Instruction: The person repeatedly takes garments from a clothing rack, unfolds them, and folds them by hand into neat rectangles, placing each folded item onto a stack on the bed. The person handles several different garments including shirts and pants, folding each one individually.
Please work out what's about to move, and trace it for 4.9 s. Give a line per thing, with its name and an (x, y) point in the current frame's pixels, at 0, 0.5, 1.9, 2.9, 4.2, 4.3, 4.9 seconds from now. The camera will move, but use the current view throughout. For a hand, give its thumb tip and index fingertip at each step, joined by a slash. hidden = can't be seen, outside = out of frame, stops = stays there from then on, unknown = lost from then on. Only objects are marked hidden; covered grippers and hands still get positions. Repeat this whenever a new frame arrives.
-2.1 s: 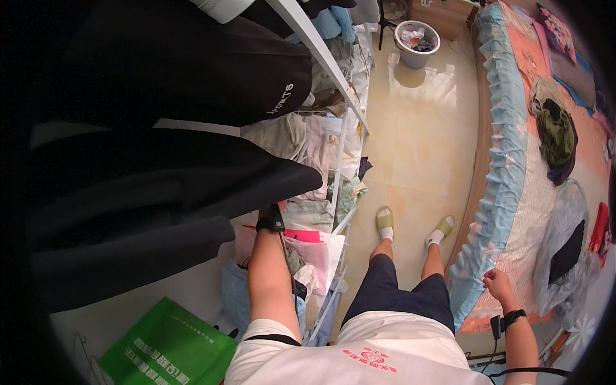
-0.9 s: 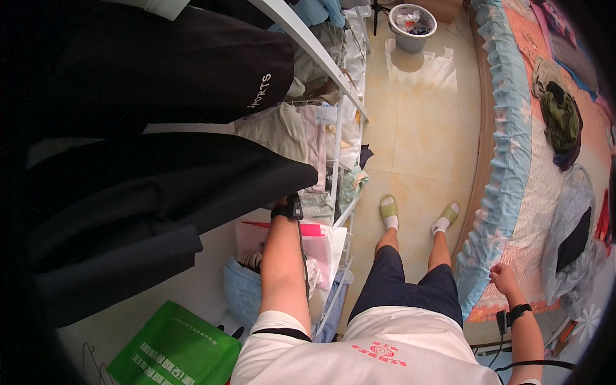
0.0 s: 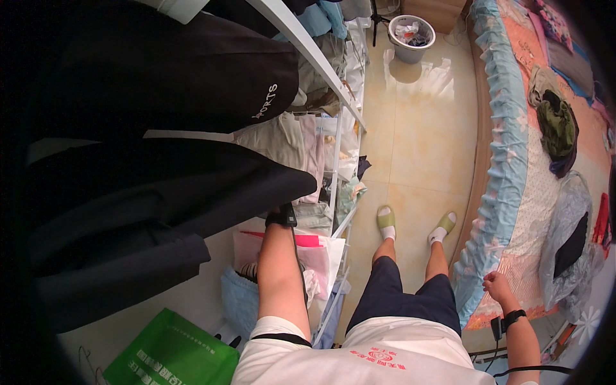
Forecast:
stack of folded white and pastel clothes: (289, 147) (288, 151) (349, 188) (544, 250) (571, 243) stops
left hand: (286, 177)/(282, 171) (287, 194)/(284, 187) (325, 217)/(342, 209) (531, 208)/(526, 202) (559, 233)/(569, 222) (555, 232)/(565, 217) (557, 233)/(566, 225)
right hand: (485, 282)/(485, 281) (403, 230)/(404, 229) (372, 202)/(368, 197) (542, 277)/(541, 267) (567, 239)/(573, 241) (565, 236)/(571, 237) (565, 225)/(573, 226)

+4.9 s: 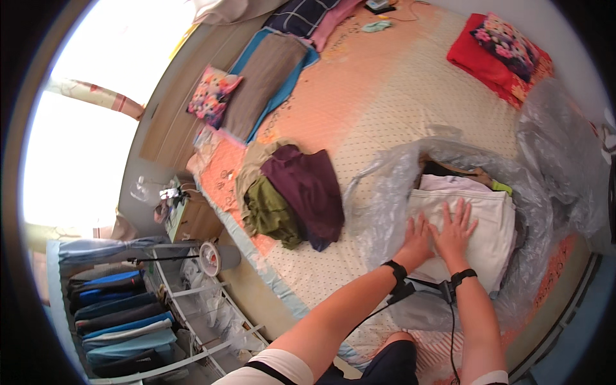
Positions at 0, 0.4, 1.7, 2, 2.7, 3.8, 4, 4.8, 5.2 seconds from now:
stack of folded white and pastel clothes: (460, 231) (456, 230) (456, 246) stops
olive green pants: (269, 212) (269, 212) (243, 252) (192, 318) outside outside (221, 373) (166, 343) (165, 336)
left hand: (429, 255)/(436, 224) (328, 246)/(323, 248) (241, 256)/(246, 254) (163, 329)/(159, 316) (232, 367)/(190, 321) (193, 358)/(191, 348) (174, 354)/(166, 338) (128, 316)/(136, 312) (120, 303)/(124, 288)
right hand: (435, 226)/(450, 202) (437, 222)/(450, 198) (342, 319)/(345, 302) (241, 335)/(237, 309) (188, 366)/(199, 363) outside (283, 349)/(273, 322) (121, 288)/(136, 287) (108, 286)/(112, 277)

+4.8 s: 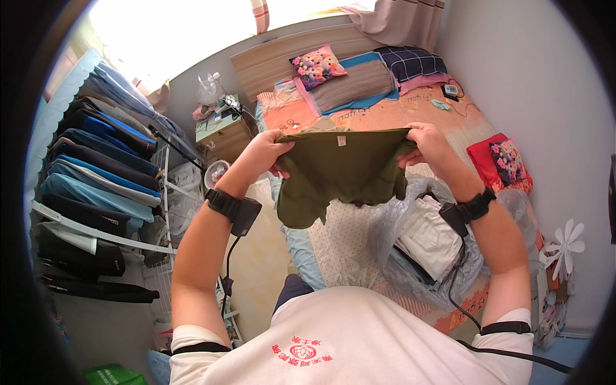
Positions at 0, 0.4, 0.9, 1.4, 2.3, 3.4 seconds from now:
olive green pants: (339, 169) (341, 166) (338, 179) (330, 190) (315, 164) (325, 241)
left hand: (292, 143)/(293, 146) (286, 131)/(297, 127) (287, 155)/(293, 151) (278, 170)/(280, 161) (271, 127)/(274, 123) (315, 287)/(323, 285)
right hand: (409, 135)/(397, 138) (388, 127)/(376, 124) (390, 156)/(391, 152) (403, 149)/(399, 146) (350, 126)/(346, 119) (346, 288)/(343, 286)

